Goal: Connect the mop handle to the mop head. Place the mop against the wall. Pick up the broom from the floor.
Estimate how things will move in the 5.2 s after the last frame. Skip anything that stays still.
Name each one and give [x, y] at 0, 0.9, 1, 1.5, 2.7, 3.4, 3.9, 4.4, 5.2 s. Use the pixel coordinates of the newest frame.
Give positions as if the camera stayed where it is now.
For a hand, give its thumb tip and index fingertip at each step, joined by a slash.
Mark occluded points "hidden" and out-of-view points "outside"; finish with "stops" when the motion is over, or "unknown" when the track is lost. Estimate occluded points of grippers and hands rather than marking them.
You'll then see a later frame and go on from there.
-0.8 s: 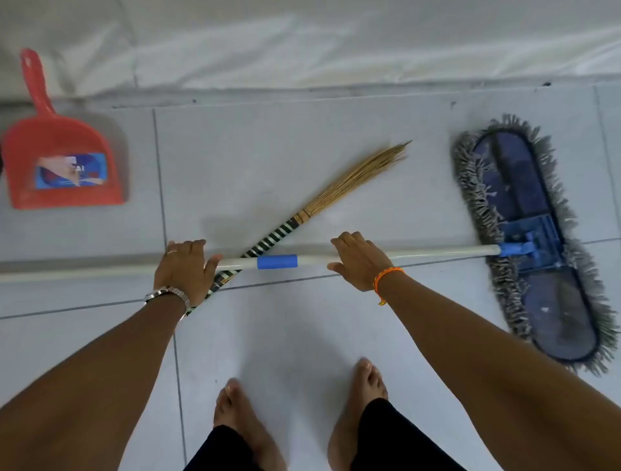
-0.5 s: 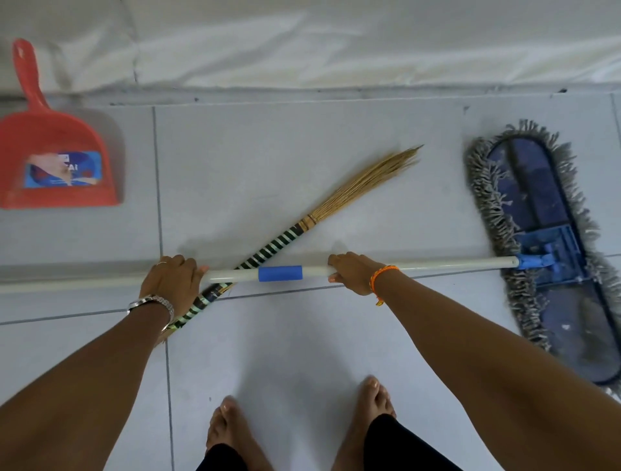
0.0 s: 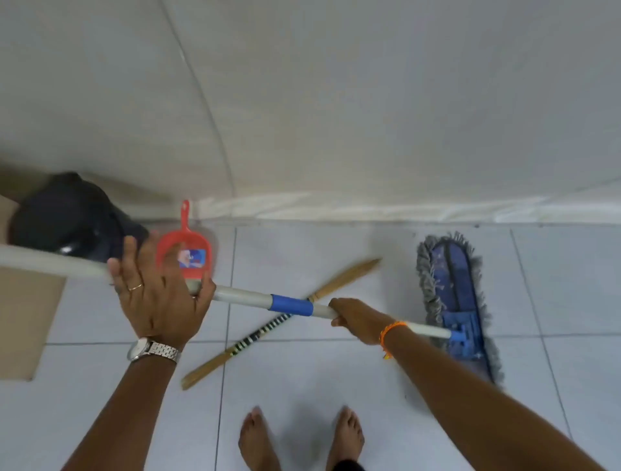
flat dust mop with white handle and blue head: [315, 310] outside hidden outside outside outside outside stops
right hand: [334, 315]/[334, 321] outside outside outside outside outside outside outside/[36, 470] [317, 416]/[309, 403]

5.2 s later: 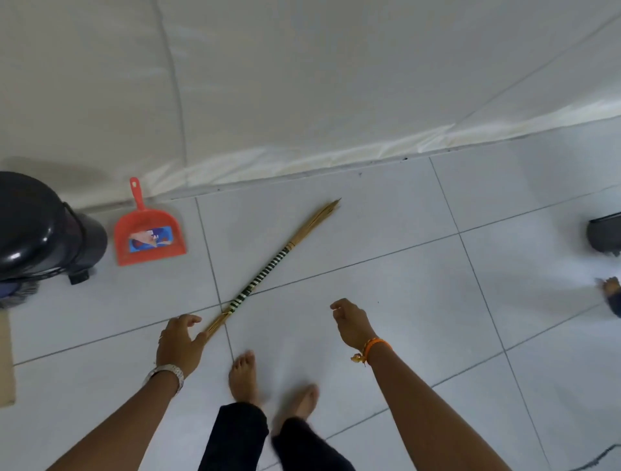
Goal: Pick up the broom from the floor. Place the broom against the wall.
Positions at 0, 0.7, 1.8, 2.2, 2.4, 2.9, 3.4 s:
straw broom with striped handle: [266, 272] [266, 272] [133, 201] outside outside outside outside
left hand: [206, 335]/[201, 324] [240, 305]/[229, 296] [136, 181]/[76, 164] outside outside unknown
right hand: [344, 316]/[333, 310] [296, 262]/[284, 255] [234, 248]/[227, 240] [18, 334]/[31, 326] outside outside outside

